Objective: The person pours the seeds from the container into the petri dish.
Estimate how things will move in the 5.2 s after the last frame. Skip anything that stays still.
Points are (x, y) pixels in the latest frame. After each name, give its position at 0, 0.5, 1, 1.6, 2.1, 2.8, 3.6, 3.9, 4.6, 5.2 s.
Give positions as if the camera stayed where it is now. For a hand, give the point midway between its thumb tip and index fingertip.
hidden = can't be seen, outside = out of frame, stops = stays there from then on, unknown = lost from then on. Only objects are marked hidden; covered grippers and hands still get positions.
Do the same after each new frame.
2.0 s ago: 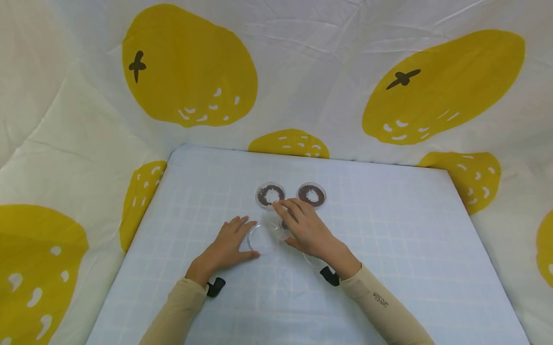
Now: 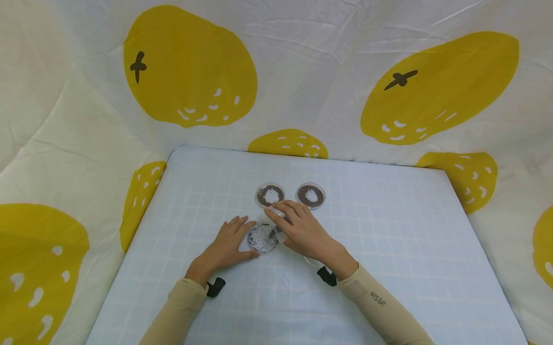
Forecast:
clear plastic seed container: (276, 225) (275, 225) (275, 224) (283, 221) (295, 216) (324, 209) (371, 202) (384, 201) (388, 203) (386, 206)
right hand: (273, 225) (272, 226) (273, 225) (287, 221) (299, 217) (328, 211) (377, 205) (391, 204) (394, 206) (397, 205)

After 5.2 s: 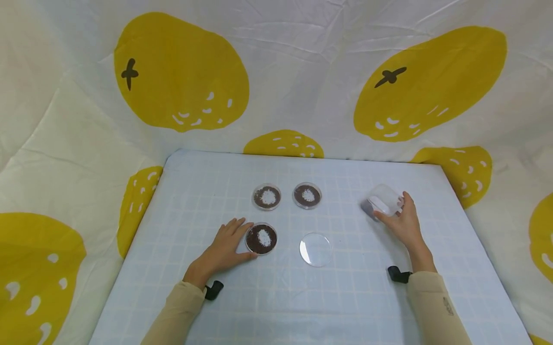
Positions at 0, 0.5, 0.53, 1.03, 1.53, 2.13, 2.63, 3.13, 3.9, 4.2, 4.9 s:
clear round petri dish lid: (316, 250) (316, 250) (316, 250) (316, 250) (316, 250) (316, 250) (316, 249) (308, 245) (294, 243) (293, 242) (290, 238)
right hand: (392, 202) (393, 204) (391, 205) (364, 215) (334, 239) (325, 252) (322, 253) (314, 247) (299, 245) (297, 243) (288, 237)

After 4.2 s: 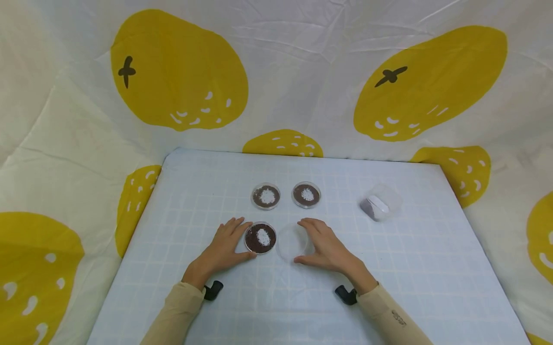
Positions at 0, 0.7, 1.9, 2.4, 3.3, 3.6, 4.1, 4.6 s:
clear round petri dish lid: (292, 242) (290, 238) (272, 233) (266, 236) (260, 238) stops
right hand: (296, 243) (287, 237) (264, 234) (258, 237) (253, 239) stops

